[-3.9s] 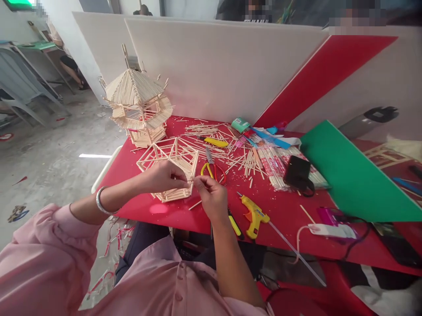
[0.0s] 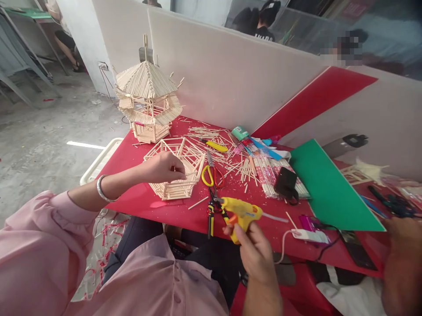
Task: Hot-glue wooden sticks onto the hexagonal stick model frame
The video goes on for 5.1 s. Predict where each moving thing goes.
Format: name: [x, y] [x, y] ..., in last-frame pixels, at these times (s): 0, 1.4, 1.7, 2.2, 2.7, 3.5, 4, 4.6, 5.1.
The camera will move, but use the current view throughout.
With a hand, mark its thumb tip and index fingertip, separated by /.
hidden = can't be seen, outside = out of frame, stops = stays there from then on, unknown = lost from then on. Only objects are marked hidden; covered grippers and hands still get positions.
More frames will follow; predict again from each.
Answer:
yellow hot glue gun: [241, 212] [200, 188] [200, 188] [207, 190] [228, 194] stops
thin wooden stick: [189, 180] [166, 178] [168, 179] [174, 183] [191, 181] stops
left hand: [184, 176]/[179, 180] [172, 168]/[171, 171] [174, 169]/[173, 173] [179, 172]/[180, 176] [182, 178]/[180, 187] stops
right hand: [237, 225]/[234, 223] [198, 194]/[203, 196] [197, 195]/[202, 195] [201, 196]/[208, 200] [222, 198]/[228, 201] stops

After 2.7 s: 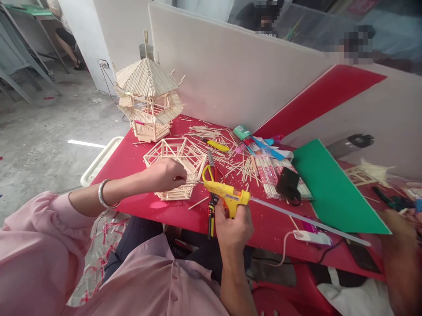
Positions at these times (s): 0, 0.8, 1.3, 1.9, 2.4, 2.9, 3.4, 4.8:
left hand: [182, 178]/[180, 187] [181, 179]/[178, 188] [180, 179]/[179, 188] [180, 180]/[178, 188] [179, 179]/[178, 187] [179, 179]/[178, 187] [179, 179]/[178, 187] [182, 168]/[182, 173]
right hand: [222, 199]/[228, 202] [224, 200]/[229, 202] [224, 200]/[228, 202] [223, 202]/[227, 203] [221, 200]/[228, 204] [219, 199]/[228, 202] [217, 198]/[225, 202] [211, 202]/[221, 202]

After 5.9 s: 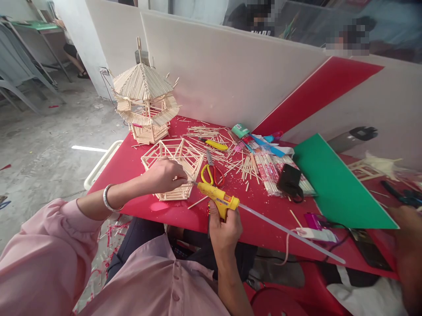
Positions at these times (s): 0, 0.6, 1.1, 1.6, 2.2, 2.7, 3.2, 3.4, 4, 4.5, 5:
left hand: [186, 178]/[183, 185] [183, 166]/[183, 169] [173, 163]/[175, 165] [188, 178]/[185, 183] stops

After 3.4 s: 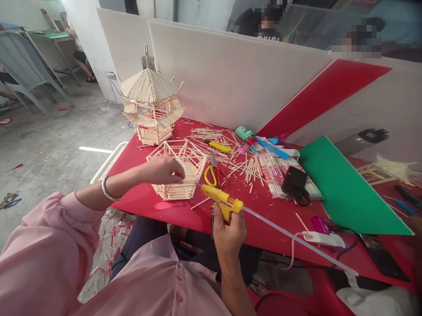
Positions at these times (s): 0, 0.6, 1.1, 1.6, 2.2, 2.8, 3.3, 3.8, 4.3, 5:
yellow hot glue gun: [224, 200] [222, 200] [222, 200] [222, 199] [258, 211] [262, 219] [259, 218] [225, 214] stops
thin wooden stick: [189, 182] [188, 181] [188, 181] [188, 182] [205, 204] [205, 200] [196, 206] [182, 188] [182, 183] [182, 183]
left hand: [179, 179]/[182, 182] [177, 179]/[182, 184] [177, 179]/[182, 184] [178, 179]/[182, 183] [193, 207]/[193, 213] [200, 206]/[196, 210] [188, 214]/[188, 220] [186, 201]/[184, 197] [176, 179]/[176, 183] [172, 179]/[174, 185]
right hand: [214, 205]/[224, 204] [213, 206]/[223, 204] [214, 205]/[222, 204] [214, 205]/[222, 204] [247, 213]/[248, 225] [258, 222]/[251, 228] [256, 222]/[248, 228] [225, 219]/[229, 223] stops

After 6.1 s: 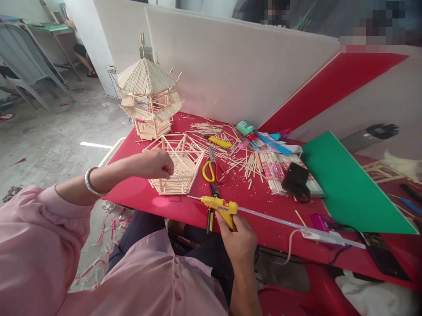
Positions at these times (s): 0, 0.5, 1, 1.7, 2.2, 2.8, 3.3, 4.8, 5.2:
yellow hot glue gun: [222, 207] [222, 207] [227, 200] [223, 197] [226, 192] [224, 194] [222, 193] [192, 183] [196, 185]
thin wooden stick: [177, 178] [177, 178] [177, 176] [183, 178] [187, 177] [188, 177] [187, 178] [165, 169] [171, 171]
left hand: [164, 173]/[166, 178] [164, 173]/[166, 178] [169, 171]/[168, 176] [182, 175]/[183, 177] [180, 174]/[183, 177] [179, 173]/[181, 178] [179, 173]/[178, 178] [170, 159]/[166, 162] [178, 166]/[175, 168]
right hand: [218, 213]/[224, 216] [218, 213]/[224, 216] [218, 207]/[224, 213] [214, 204]/[219, 210] [215, 196]/[222, 204] [209, 197]/[221, 207] [208, 198]/[220, 209] [187, 187]/[196, 182] [186, 189]/[199, 185]

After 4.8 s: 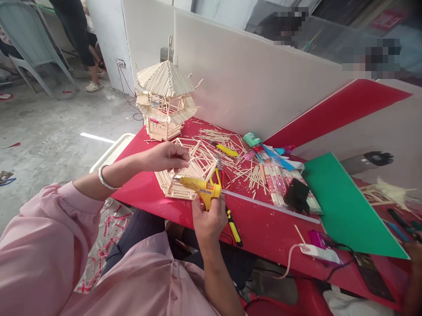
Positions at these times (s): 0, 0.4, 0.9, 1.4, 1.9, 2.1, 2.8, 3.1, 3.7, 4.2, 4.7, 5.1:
yellow hot glue gun: [204, 190] [208, 192] [235, 202] [236, 201] [237, 200] [237, 200] [237, 196] [238, 198] [258, 221] [226, 224] [227, 225] [228, 226]
thin wooden stick: [183, 174] [187, 177] [201, 184] [201, 183] [200, 182] [201, 182] [202, 181] [202, 182] [198, 184] [199, 184] [193, 182] [184, 183]
left hand: [188, 165]/[183, 168] [195, 172]/[191, 174] [193, 179]/[192, 184] [192, 178]/[191, 183] [191, 178]/[191, 184] [191, 178]/[191, 184] [193, 178]/[192, 184] [193, 178]/[192, 183] [193, 178]/[192, 183] [194, 179]/[192, 183] [188, 165]/[184, 167] [177, 187]/[177, 176]
right hand: [199, 194]/[208, 189] [198, 195]/[211, 193] [223, 203]/[232, 206] [227, 204]/[235, 205] [229, 204]/[234, 205] [228, 202]/[234, 205] [226, 198]/[232, 204] [226, 199]/[233, 208] [250, 227]/[253, 229] [230, 235]/[235, 226] [211, 195]/[206, 190] [195, 190]/[188, 184]

